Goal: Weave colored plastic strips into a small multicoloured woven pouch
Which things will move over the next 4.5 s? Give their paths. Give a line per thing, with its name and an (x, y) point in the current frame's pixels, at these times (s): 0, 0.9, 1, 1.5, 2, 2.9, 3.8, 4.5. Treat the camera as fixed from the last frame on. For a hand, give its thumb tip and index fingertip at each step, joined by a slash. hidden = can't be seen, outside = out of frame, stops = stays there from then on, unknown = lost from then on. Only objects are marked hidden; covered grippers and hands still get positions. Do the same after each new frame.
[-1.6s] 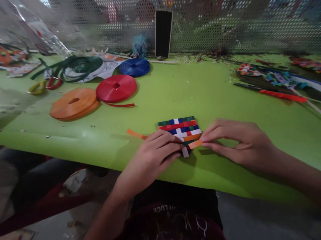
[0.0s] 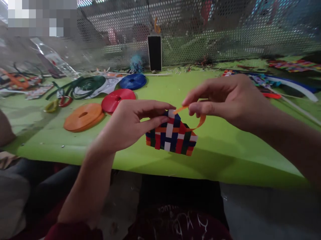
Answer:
multicoloured woven pouch: (171, 135) (172, 142) (172, 142) (170, 133) (170, 130) (166, 132) stops
orange plastic strip: (193, 129) (188, 131) (188, 132) (188, 125) (185, 120) (174, 124) (172, 124) (171, 125)
left hand: (167, 119)/(175, 108) (174, 130)/(183, 122) (174, 131)/(183, 122) (171, 122)/(176, 111) (170, 120)/(174, 110) (150, 123)/(160, 122) (155, 129)/(165, 125) (153, 131)/(166, 125)
right hand: (189, 106)/(186, 106) (185, 122)/(182, 122) (184, 122)/(181, 122) (186, 117)/(183, 109) (183, 122)/(180, 117) (181, 128)/(181, 127) (178, 131)/(178, 128) (178, 132)/(176, 128)

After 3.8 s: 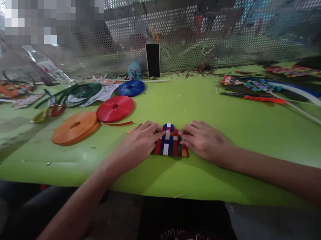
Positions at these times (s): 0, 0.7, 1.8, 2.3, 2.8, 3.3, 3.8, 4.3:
multicoloured woven pouch: (168, 143) (169, 142) (170, 142) (170, 140) (166, 143) (168, 149) (167, 151) (162, 147)
orange plastic strip: (175, 134) (174, 134) (172, 132) (173, 133) (185, 134) (188, 142) (188, 141) (211, 142)
left hand: (156, 140)/(166, 135) (154, 143)/(167, 135) (156, 138)/(165, 136) (157, 139)/(166, 134) (149, 134)/(158, 128) (156, 144)/(158, 126) (165, 145)/(168, 131) (145, 149)/(150, 151)
right hand: (182, 142)/(180, 137) (181, 143)/(178, 137) (178, 130)/(171, 132) (176, 130)/(174, 128) (196, 139)/(190, 134) (203, 144)/(197, 144) (190, 146)/(185, 140) (244, 142)/(235, 145)

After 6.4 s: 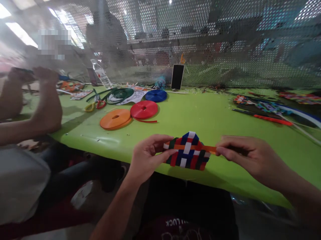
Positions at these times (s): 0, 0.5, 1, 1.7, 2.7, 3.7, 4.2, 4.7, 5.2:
multicoloured woven pouch: (187, 152) (189, 149) (188, 152) (190, 158) (193, 156) (199, 154) (199, 153) (197, 150) (194, 148)
orange plastic strip: (212, 149) (209, 147) (210, 149) (212, 160) (218, 156) (207, 148) (208, 148) (207, 145) (211, 143)
left hand: (176, 151)/(173, 139) (180, 150)/(175, 140) (177, 148)/(173, 141) (182, 151)/(176, 142) (188, 151)/(183, 143) (193, 152)/(188, 142) (190, 148)/(185, 139) (190, 146)/(183, 138) (184, 143)/(178, 137)
right hand: (218, 150)/(217, 158) (211, 150)/(208, 154) (215, 150)/(218, 158) (218, 159)/(229, 171) (217, 158)/(219, 160) (193, 147)/(188, 134) (194, 145)/(190, 134) (191, 141)/(194, 130) (215, 140)/(215, 144)

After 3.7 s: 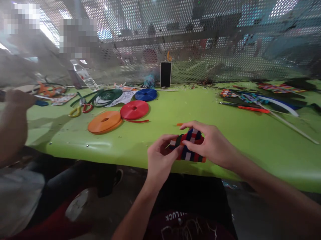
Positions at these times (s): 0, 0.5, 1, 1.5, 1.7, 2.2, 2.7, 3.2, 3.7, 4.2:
multicoloured woven pouch: (190, 147) (190, 146) (188, 143) (185, 141) (186, 142) (185, 140) (184, 142) (184, 143) (184, 145) (185, 152)
left hand: (184, 145)/(179, 137) (181, 142)/(176, 134) (181, 140)/(174, 134) (175, 138)/(170, 133) (176, 139)/(170, 133) (176, 138)/(171, 132) (176, 139)/(171, 134) (176, 138)/(171, 133) (172, 134)/(168, 136) (171, 143)/(169, 146)
right hand: (184, 141)/(179, 130) (185, 139)/(180, 129) (182, 136)/(184, 124) (203, 132)/(203, 136) (203, 133)/(200, 134) (200, 135)/(198, 134) (200, 135)/(198, 136) (198, 136)/(197, 136) (208, 142)/(208, 145) (205, 142)/(205, 144)

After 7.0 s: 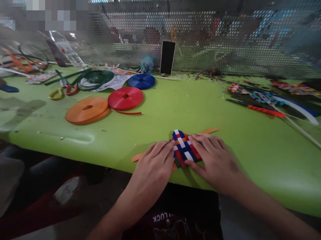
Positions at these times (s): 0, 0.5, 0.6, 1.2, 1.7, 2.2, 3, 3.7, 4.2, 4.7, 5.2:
orange plastic strip: (177, 143) (178, 143) (178, 143) (176, 144) (177, 142) (176, 143) (180, 144) (187, 143) (188, 148) (186, 155) (181, 151)
left hand: (171, 160)/(176, 148) (171, 164)/(175, 154) (171, 163)/(175, 152) (162, 147)/(165, 146) (168, 150)/(173, 142) (164, 148)/(172, 141) (158, 143)/(166, 138) (170, 144)/(174, 142) (166, 146)/(176, 147) (162, 155)/(170, 163) (160, 151)/(166, 153)
right hand: (185, 160)/(190, 139) (184, 159)/(190, 138) (184, 158)/(191, 139) (182, 160)/(190, 140) (183, 162)/(192, 139) (182, 162)/(193, 143) (194, 149)/(196, 132) (200, 143)/(201, 142) (209, 149)/(205, 148) (214, 155)/(217, 164) (208, 154)/(208, 163)

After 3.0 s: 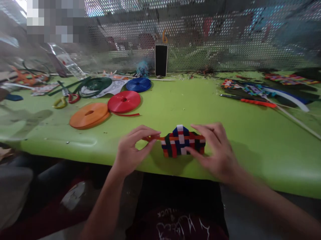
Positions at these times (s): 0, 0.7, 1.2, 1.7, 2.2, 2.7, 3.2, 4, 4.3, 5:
orange plastic strip: (176, 138) (182, 136) (181, 139) (178, 145) (175, 142) (179, 134) (180, 135) (181, 137) (179, 134) (179, 135)
left hand: (156, 139)/(162, 133) (166, 139)/(170, 136) (162, 140)/(170, 138) (158, 147)/(164, 152) (156, 144)/(160, 144) (159, 135)/(165, 134) (169, 136)/(170, 138) (166, 141)/(170, 129) (165, 135)/(166, 133) (162, 137)/(165, 133)
right hand: (189, 142)/(190, 125) (194, 135)/(196, 134) (201, 140)/(196, 138) (205, 144)/(206, 150) (201, 144)/(199, 151) (199, 138)/(202, 136) (201, 136)/(202, 139) (202, 137)/(202, 142) (200, 135)/(200, 138) (197, 135)/(199, 136)

